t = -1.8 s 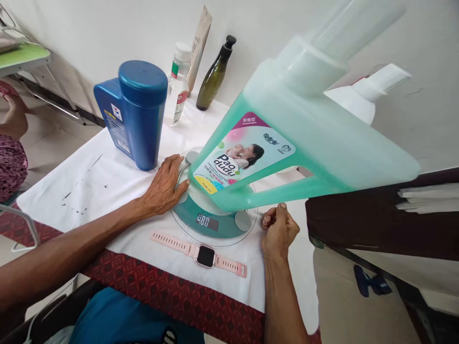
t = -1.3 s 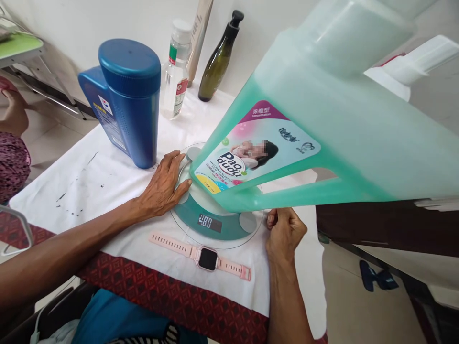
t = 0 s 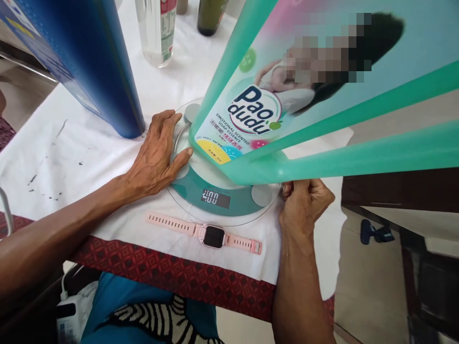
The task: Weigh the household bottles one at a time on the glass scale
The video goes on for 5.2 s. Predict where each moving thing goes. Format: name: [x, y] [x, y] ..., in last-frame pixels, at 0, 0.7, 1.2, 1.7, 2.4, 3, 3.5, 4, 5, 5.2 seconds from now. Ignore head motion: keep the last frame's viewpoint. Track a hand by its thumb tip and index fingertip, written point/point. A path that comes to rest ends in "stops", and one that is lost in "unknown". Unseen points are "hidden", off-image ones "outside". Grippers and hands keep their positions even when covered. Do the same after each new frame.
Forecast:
green detergent jug: [330, 81] [330, 81] [330, 81] [330, 81] [321, 104] outside outside outside stops
dark olive pump bottle: [212, 15] [212, 15] [212, 15] [212, 15] [212, 15] [212, 15] [212, 15] [212, 15] outside [332, 9]
left hand: [196, 153]/[189, 117] [196, 152]/[191, 118] [197, 152]/[194, 117] [188, 150]/[184, 113] [181, 149]/[177, 111] [183, 147]/[177, 110] [182, 149]/[177, 109] [180, 152]/[173, 113] [183, 152]/[174, 110] [183, 151]/[176, 114]
right hand: [300, 164]/[290, 190] [286, 173]/[296, 196] [286, 174]/[294, 196] outside/[432, 109] unknown

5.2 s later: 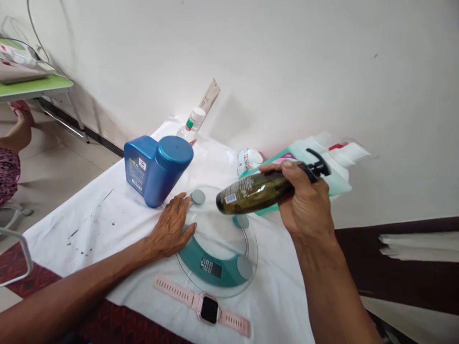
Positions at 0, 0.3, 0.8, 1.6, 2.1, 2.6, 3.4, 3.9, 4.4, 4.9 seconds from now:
dark olive pump bottle: [265, 188] [255, 226] [253, 218] [253, 218] [253, 218] [254, 222] [326, 231] [307, 214] [335, 227] [335, 227]
right hand: [285, 158]/[282, 169] [267, 208]/[263, 212] [294, 236]/[278, 220] [271, 250]/[262, 249] [274, 251]/[271, 248] [243, 218]/[257, 204] [327, 219]/[333, 221] [309, 205]/[322, 209] [291, 190]/[320, 186] [172, 128]/[187, 127]

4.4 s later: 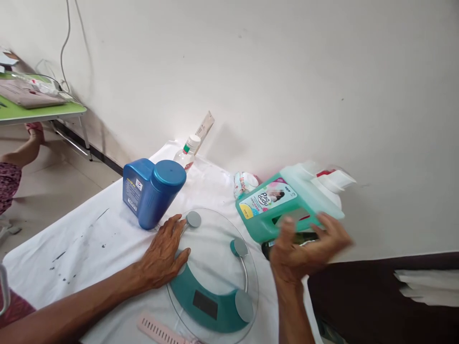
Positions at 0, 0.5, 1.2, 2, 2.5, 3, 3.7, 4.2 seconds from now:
clear bottle with white cap: [186, 154] [183, 151] [257, 257] [246, 254] stops
left hand: [184, 248]/[187, 220] [184, 250]/[184, 219] [185, 247]/[187, 223] [188, 247]/[191, 223] [192, 245]/[192, 221] [190, 240]/[188, 219] [182, 233]/[186, 216] [180, 231]/[184, 215]
right hand: [280, 217]/[308, 213] [170, 152]/[184, 152] [235, 251]/[247, 238] [292, 303]/[270, 291] [292, 292]/[269, 287] [287, 290]/[267, 288] [278, 287]/[264, 290] [256, 294]/[273, 250]

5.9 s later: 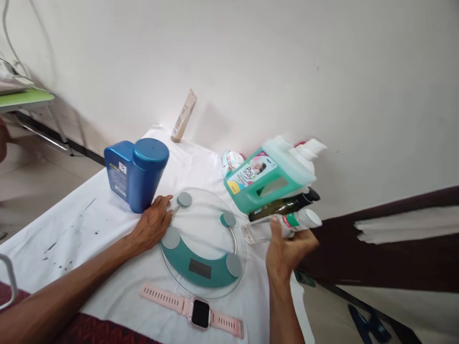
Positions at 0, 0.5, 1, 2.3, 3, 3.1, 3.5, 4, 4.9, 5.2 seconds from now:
clear bottle with white cap: [280, 226] [310, 222] stops
blue plastic bottle: [135, 173] [135, 174] [174, 140] [246, 219] [246, 219] [246, 219] [246, 219] [246, 219] [259, 180] [238, 153]
right hand: [275, 218]/[302, 222] [137, 185]/[165, 160] [158, 139]/[174, 131] [275, 267]/[250, 269] [264, 257]/[246, 270] [264, 257]/[246, 271] [258, 256]/[246, 273] [237, 274]/[255, 233] [246, 187]/[269, 177] [232, 150]/[253, 148]

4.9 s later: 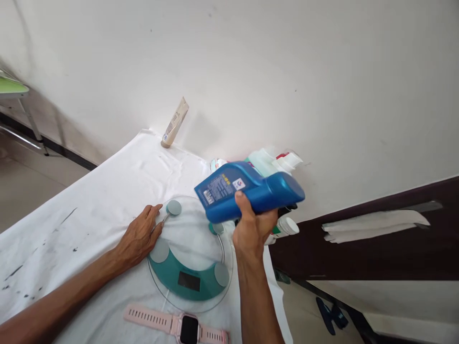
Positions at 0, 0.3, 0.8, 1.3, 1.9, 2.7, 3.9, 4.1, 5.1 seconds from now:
blue plastic bottle: [244, 190] [224, 162] [220, 167] stops
beige squeeze tube: [174, 122] [174, 122] [174, 122] [174, 124] [236, 184] [244, 208] [244, 208] [244, 208] [305, 226]
right hand: [233, 197]/[253, 187] [219, 159]/[238, 158] [211, 140]/[242, 129] [172, 115]/[177, 116] [219, 177]/[225, 174] [262, 250]/[240, 229] [249, 260]/[234, 260] [249, 261]/[237, 260] [269, 228]/[275, 222]

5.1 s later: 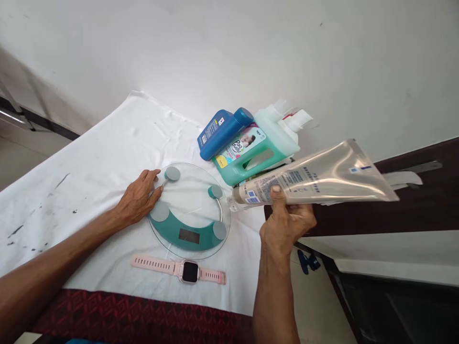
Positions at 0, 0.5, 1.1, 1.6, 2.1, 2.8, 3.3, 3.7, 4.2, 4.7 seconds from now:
clear bottle with white cap: [269, 190] [269, 190] [269, 190] [266, 194] [246, 187] [217, 178] [218, 178] [218, 178] [218, 178] [219, 182]
beige squeeze tube: [316, 180] [248, 142] [241, 146] stops
right hand: [275, 185]/[281, 180] [232, 150]/[238, 151] [231, 180]/[254, 169] [251, 187]/[269, 192] unknown

